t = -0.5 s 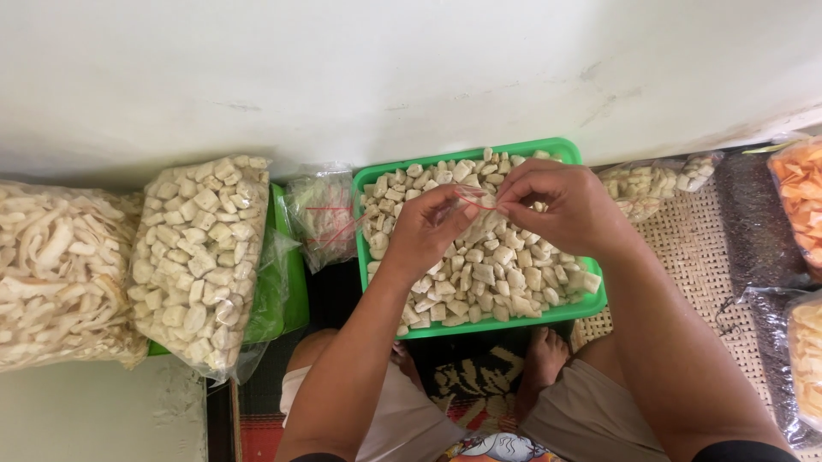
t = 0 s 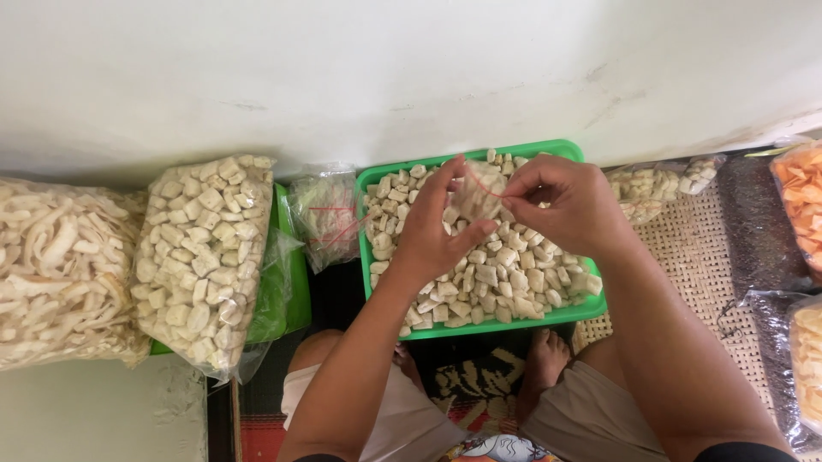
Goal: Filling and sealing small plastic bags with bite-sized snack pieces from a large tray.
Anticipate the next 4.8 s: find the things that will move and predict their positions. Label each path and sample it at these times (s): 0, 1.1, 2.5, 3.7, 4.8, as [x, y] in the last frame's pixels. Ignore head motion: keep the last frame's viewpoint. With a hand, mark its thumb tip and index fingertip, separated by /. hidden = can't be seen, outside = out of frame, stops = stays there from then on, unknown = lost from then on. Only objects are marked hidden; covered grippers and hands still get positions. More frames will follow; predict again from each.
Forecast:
small clear zip bag of snack pieces: [478, 196] [483, 212] [484, 217] [483, 207] [480, 214]
left hand: [499, 224]/[459, 158] [484, 214]/[490, 197] [478, 199]/[491, 189] [496, 230]/[484, 196] [480, 213]/[489, 191]
right hand: [508, 207]/[513, 196] [507, 219]/[512, 214] [506, 214]/[507, 211] [511, 205]/[503, 185] [502, 213]/[502, 207]

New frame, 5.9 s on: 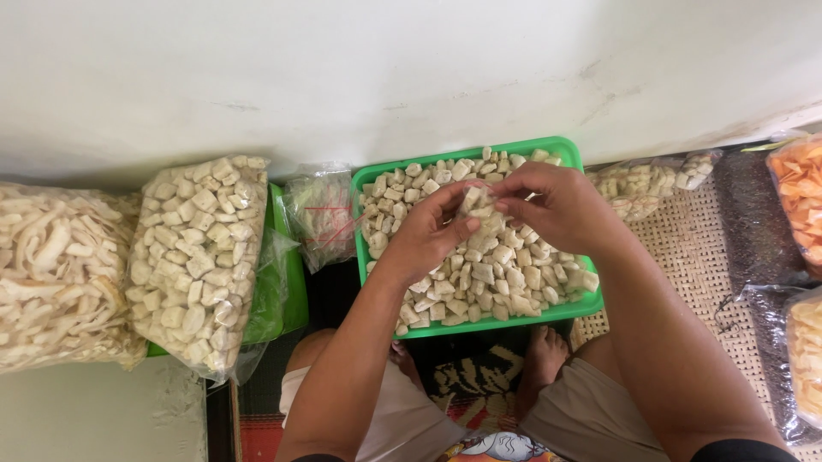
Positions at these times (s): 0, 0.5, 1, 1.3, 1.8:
right hand: [503, 208]/[497, 197] [507, 192]/[500, 184] [514, 193]/[503, 197] [501, 211]/[499, 191] [505, 200]/[503, 194]

